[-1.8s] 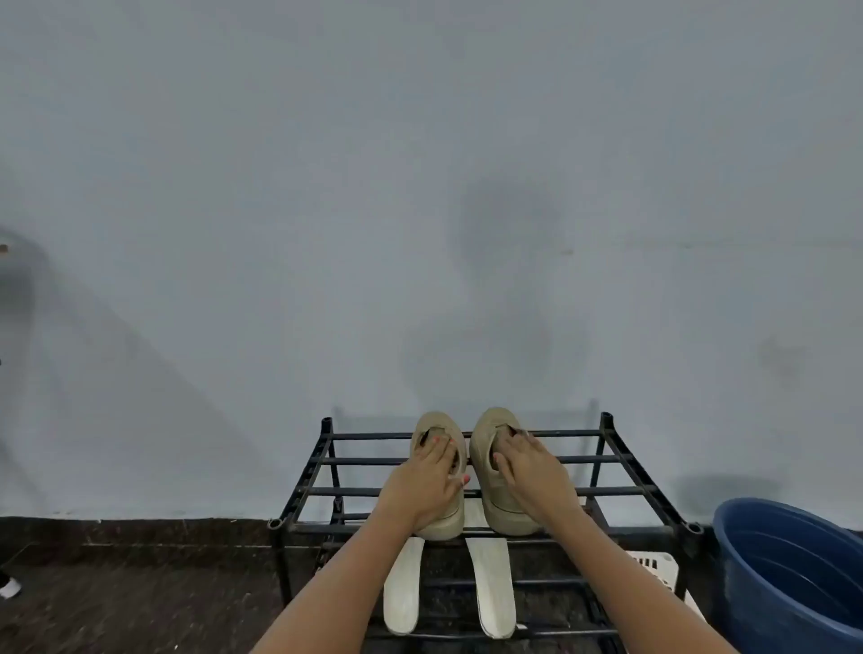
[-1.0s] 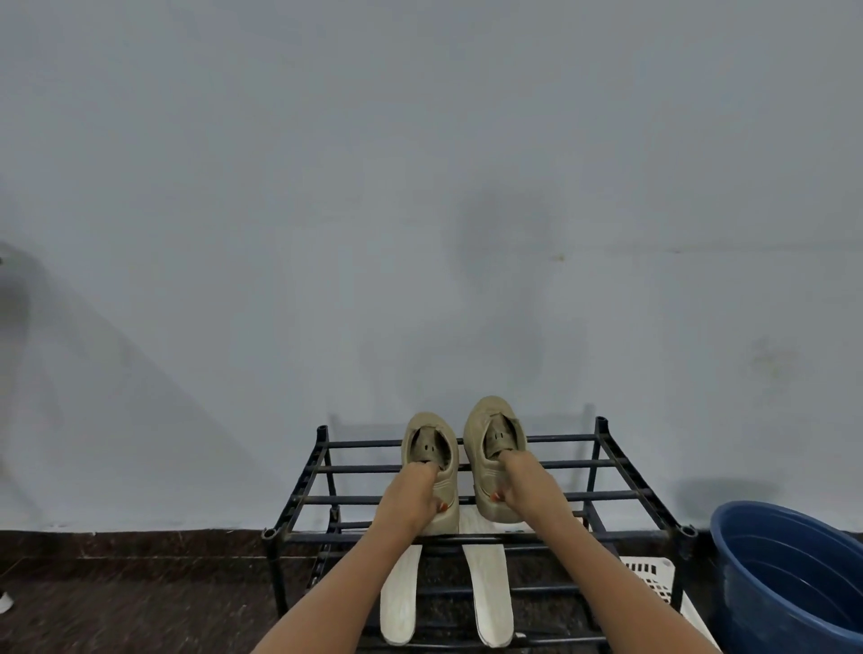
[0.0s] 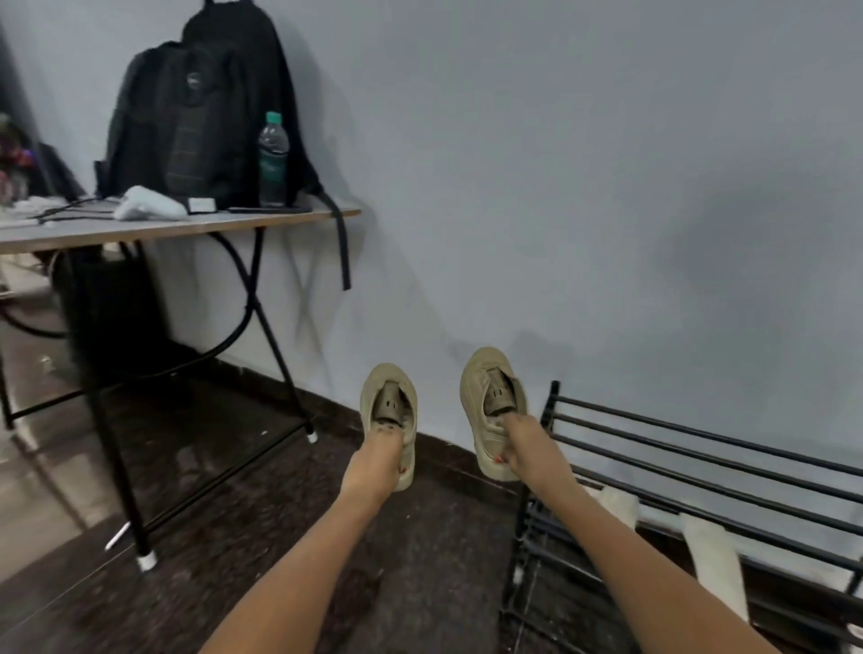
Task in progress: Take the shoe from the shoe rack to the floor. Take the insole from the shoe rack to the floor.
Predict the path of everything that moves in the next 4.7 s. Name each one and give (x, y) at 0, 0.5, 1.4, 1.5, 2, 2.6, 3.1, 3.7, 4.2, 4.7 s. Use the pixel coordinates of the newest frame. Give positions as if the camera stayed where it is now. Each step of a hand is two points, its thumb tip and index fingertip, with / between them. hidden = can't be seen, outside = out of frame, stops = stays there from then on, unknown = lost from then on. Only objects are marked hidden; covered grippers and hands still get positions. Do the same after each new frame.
beige shoe: (390, 421) (306, 553) outside stops
beige shoe: (494, 411) (404, 531) (405, 630) (406, 631) (405, 632) (392, 622) stops
white insole: (615, 512) (615, 512) (615, 512) (615, 512) (615, 512) (615, 512) (615, 512) (615, 512) (611, 534) (617, 564)
white insole: (715, 566) (715, 566) (715, 566) (715, 566) (715, 566) (715, 566) (715, 566) (715, 566) (711, 566) (702, 590)
left hand: (389, 454)/(393, 445) (311, 595)/(315, 578) outside outside outside (438, 598)/(431, 576) (594, 582)/(587, 552) (604, 523)/(595, 521) (593, 523)/(592, 521) (597, 560)/(593, 552)
right hand: (505, 450)/(504, 438) (410, 572)/(413, 562) outside/(406, 653) outside/(407, 653) outside (496, 549)/(496, 540) (705, 576)/(708, 571) (735, 571)/(744, 580) (730, 575)/(733, 577) (723, 600)/(722, 598)

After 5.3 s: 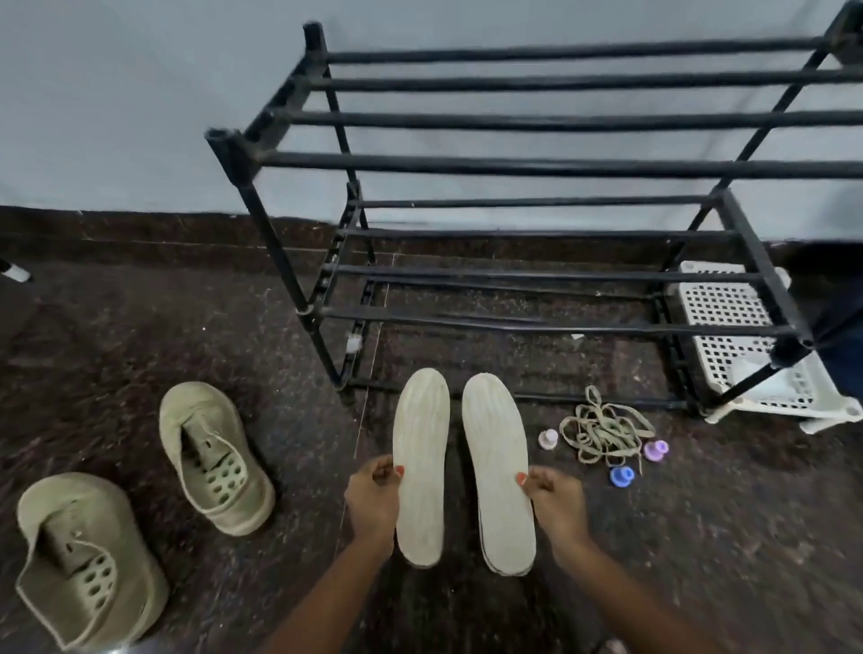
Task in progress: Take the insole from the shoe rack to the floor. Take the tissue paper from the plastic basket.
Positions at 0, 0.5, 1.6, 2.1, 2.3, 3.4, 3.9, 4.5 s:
white insole: (421, 465) (423, 488) (416, 434) stops
white insole: (499, 473) (503, 490) (505, 500) stops
white tissue paper: (762, 378) (762, 378) (762, 378) (762, 378) (762, 378) (775, 376) (788, 374) (831, 393)
left hand: (395, 466)/(390, 455) (400, 490)/(396, 483) (697, 387)/(699, 378) (795, 393)/(793, 377) (767, 374)/(771, 361) (762, 352)/(757, 354) (775, 358)/(779, 341) (823, 373)/(815, 366)
right hand: (516, 475)/(511, 480) (522, 494)/(523, 497) (782, 419)/(771, 416) (843, 396)/(837, 392) (821, 386)/(811, 378) (798, 361)/(788, 361) (812, 359)/(804, 353) (844, 376)/(848, 364)

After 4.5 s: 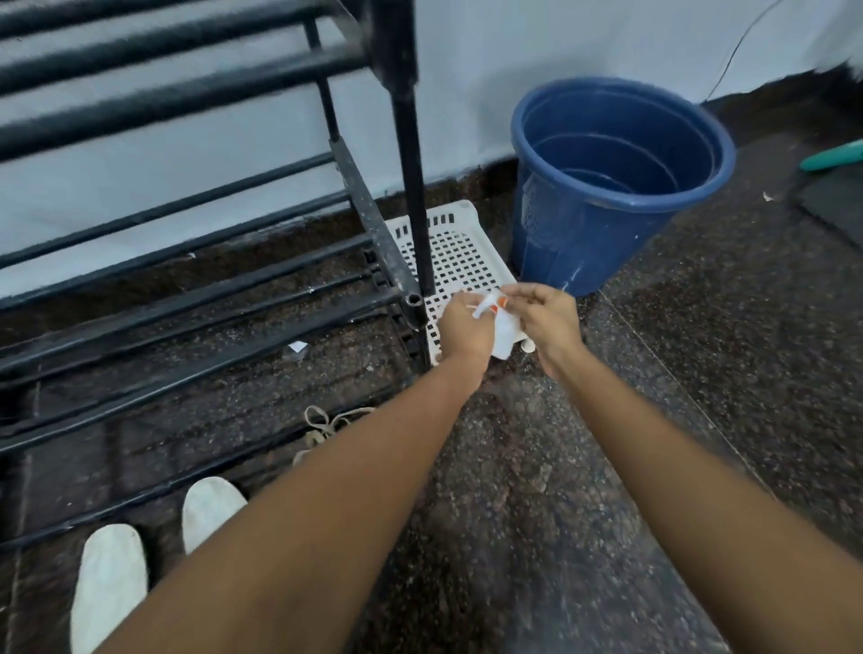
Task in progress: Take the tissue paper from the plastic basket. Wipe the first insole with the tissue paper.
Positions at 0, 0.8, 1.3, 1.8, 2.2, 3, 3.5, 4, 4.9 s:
white insole: (108, 593) (108, 593) (108, 593) (108, 593) (141, 641) (142, 643) outside outside outside
white tissue paper: (499, 324) (125, 485) outside (117, 627) (162, 608) (144, 589) outside hidden hidden
left hand: (485, 307)/(483, 301) (61, 488)/(80, 461) outside (85, 634)/(79, 632) (76, 623)/(70, 626) outside/(55, 640) outside unknown
right hand: (501, 303)/(499, 290) (116, 509)/(99, 463) outside (71, 627)/(86, 617) (140, 596)/(131, 595) (114, 590)/(113, 573) outside unknown

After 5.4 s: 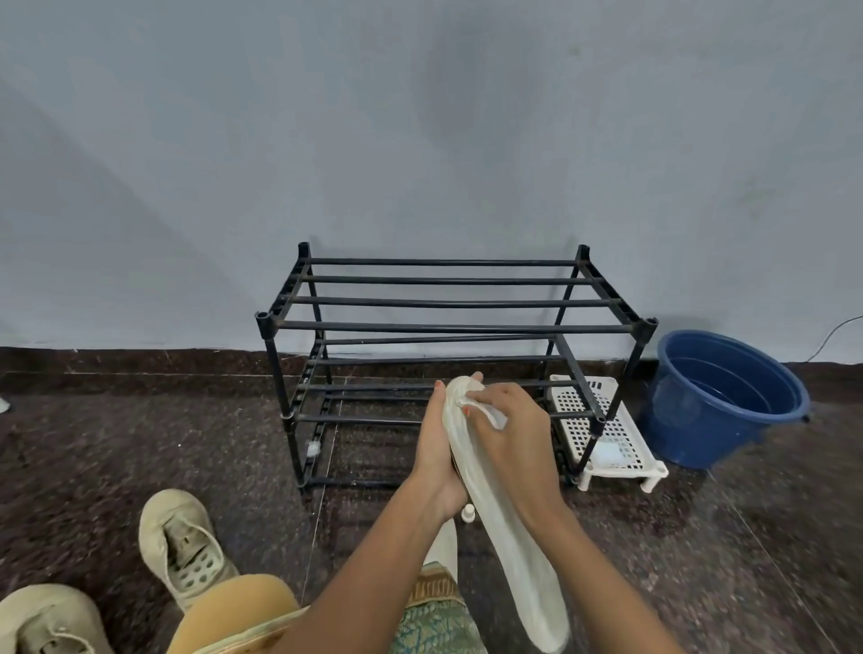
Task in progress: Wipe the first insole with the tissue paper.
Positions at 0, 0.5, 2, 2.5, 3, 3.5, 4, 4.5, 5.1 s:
white tissue paper: (485, 410) (483, 427) (481, 412) (476, 412) (482, 408) (497, 402) (490, 406) (484, 423) (479, 429)
right hand: (471, 404)/(461, 390) (468, 422)/(459, 398) (462, 401)/(448, 389) (456, 403)/(450, 394) (467, 394)/(457, 383) (481, 387)/(471, 374) (473, 393)/(460, 382) (475, 413)/(456, 405) (459, 422)/(445, 415)

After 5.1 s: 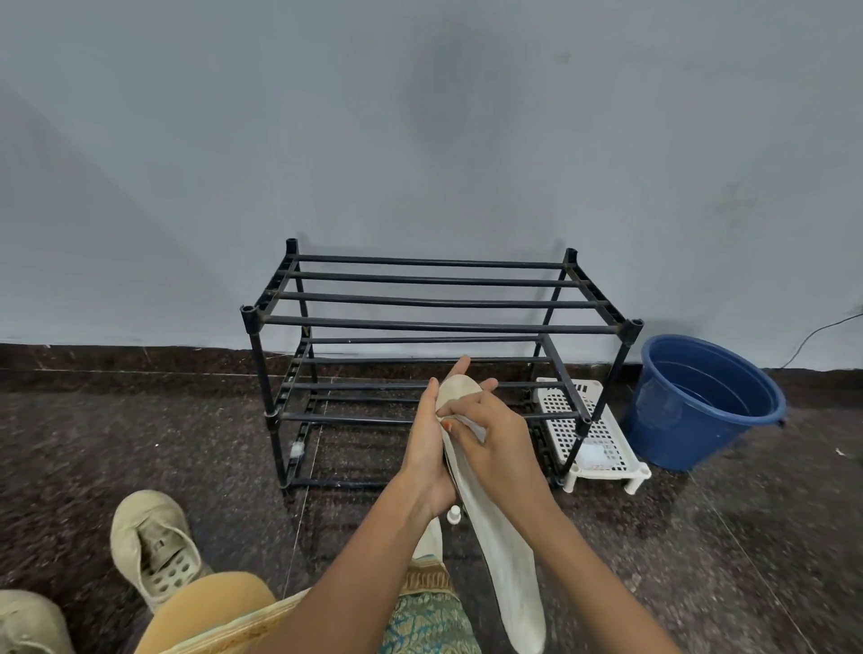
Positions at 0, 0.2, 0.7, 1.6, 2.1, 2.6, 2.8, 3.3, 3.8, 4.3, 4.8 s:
white tissue paper: (468, 425) (475, 409) (470, 416) (486, 392) (477, 398) (494, 396) (490, 396) (498, 395) (499, 406) (501, 422) (484, 412)
left hand: (437, 380)/(471, 363) (444, 381)/(477, 363) (444, 382)/(480, 363) (445, 381)/(478, 362) (447, 380)/(484, 367) (443, 373)/(494, 377) (445, 372)/(500, 393) (442, 373)/(485, 368) (443, 374)/(489, 372) (435, 373)/(483, 369) (435, 373)/(481, 368)
right hand: (448, 418)/(433, 411) (458, 402)/(437, 392) (451, 408)/(439, 399) (470, 376)/(460, 363) (460, 383)/(449, 368) (478, 383)/(473, 371) (475, 383)/(468, 373) (485, 385)/(479, 373) (487, 398)/(485, 388) (492, 418)/(486, 410) (470, 401)/(461, 389)

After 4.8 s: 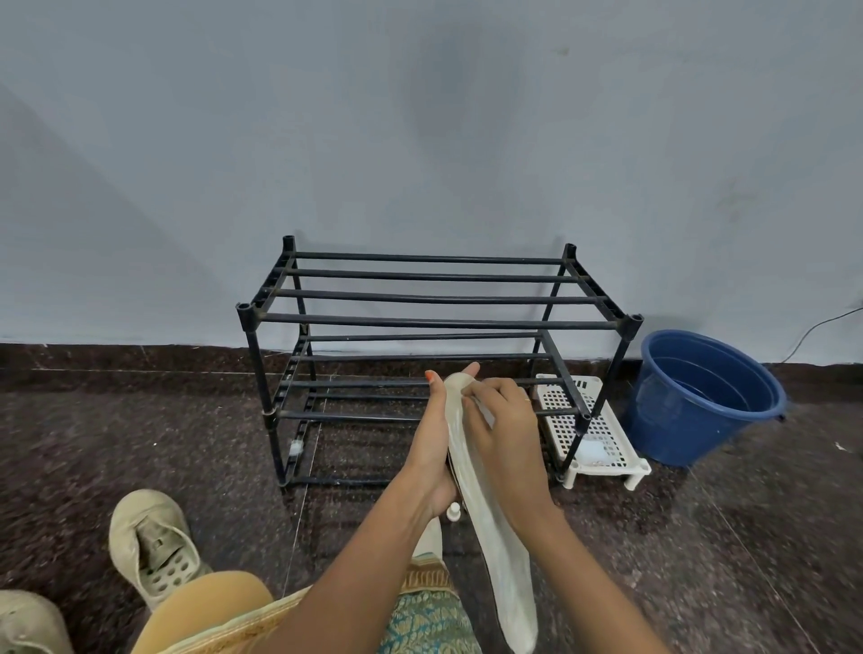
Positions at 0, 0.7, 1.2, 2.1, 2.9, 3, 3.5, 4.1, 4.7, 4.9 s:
white tissue paper: (483, 409) (481, 408) (472, 416) (481, 411) (468, 421) (474, 411) (465, 421) (465, 421) (466, 417) (468, 413)
right hand: (468, 398)/(459, 386) (464, 398)/(454, 391) (451, 402)/(435, 398) (460, 400)/(455, 391) (448, 410)/(435, 399) (456, 402)/(445, 392) (446, 409)/(433, 400) (443, 409)/(430, 396) (444, 407)/(433, 397) (448, 404)/(436, 398)

